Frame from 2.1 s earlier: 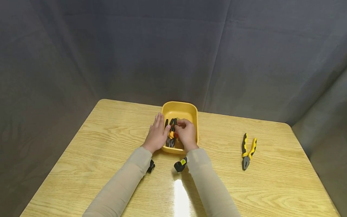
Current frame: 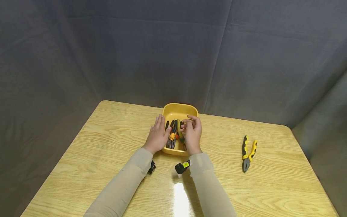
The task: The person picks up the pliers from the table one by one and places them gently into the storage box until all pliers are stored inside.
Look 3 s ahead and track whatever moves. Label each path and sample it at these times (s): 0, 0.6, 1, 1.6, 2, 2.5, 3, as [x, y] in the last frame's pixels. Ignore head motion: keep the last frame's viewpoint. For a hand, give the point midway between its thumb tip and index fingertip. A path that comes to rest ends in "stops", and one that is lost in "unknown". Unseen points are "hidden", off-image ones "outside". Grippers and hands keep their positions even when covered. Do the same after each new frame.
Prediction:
right hand: [188, 118] [196, 118] [198, 118] [198, 119] [205, 123] [212, 125] [216, 128]

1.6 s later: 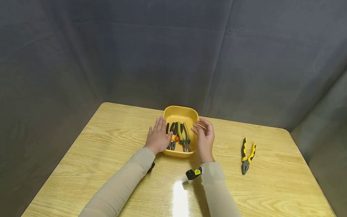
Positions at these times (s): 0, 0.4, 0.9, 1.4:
right hand: [198, 121] [205, 125] [212, 127] [215, 130]

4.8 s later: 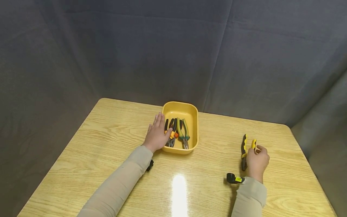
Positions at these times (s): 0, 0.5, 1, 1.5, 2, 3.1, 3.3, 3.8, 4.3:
right hand: [251, 146] [249, 149] stops

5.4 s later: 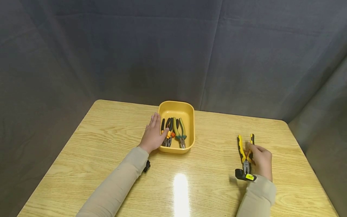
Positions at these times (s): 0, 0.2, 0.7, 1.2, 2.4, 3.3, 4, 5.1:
yellow and black pliers: [246, 156] [245, 155] [246, 156] [246, 156] [243, 156] [238, 155] [236, 151] [230, 145]
right hand: [244, 144] [243, 143] [244, 143] [245, 142] [243, 140] [240, 138] [240, 137] [236, 132]

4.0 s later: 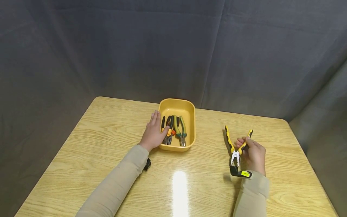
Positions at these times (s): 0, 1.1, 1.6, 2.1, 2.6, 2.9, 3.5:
yellow and black pliers: [236, 149] [231, 144] [229, 142] [226, 141] [223, 139] [220, 138] [215, 138]
right hand: [241, 135] [237, 130] [236, 130] [234, 129] [231, 128] [229, 127] [224, 127]

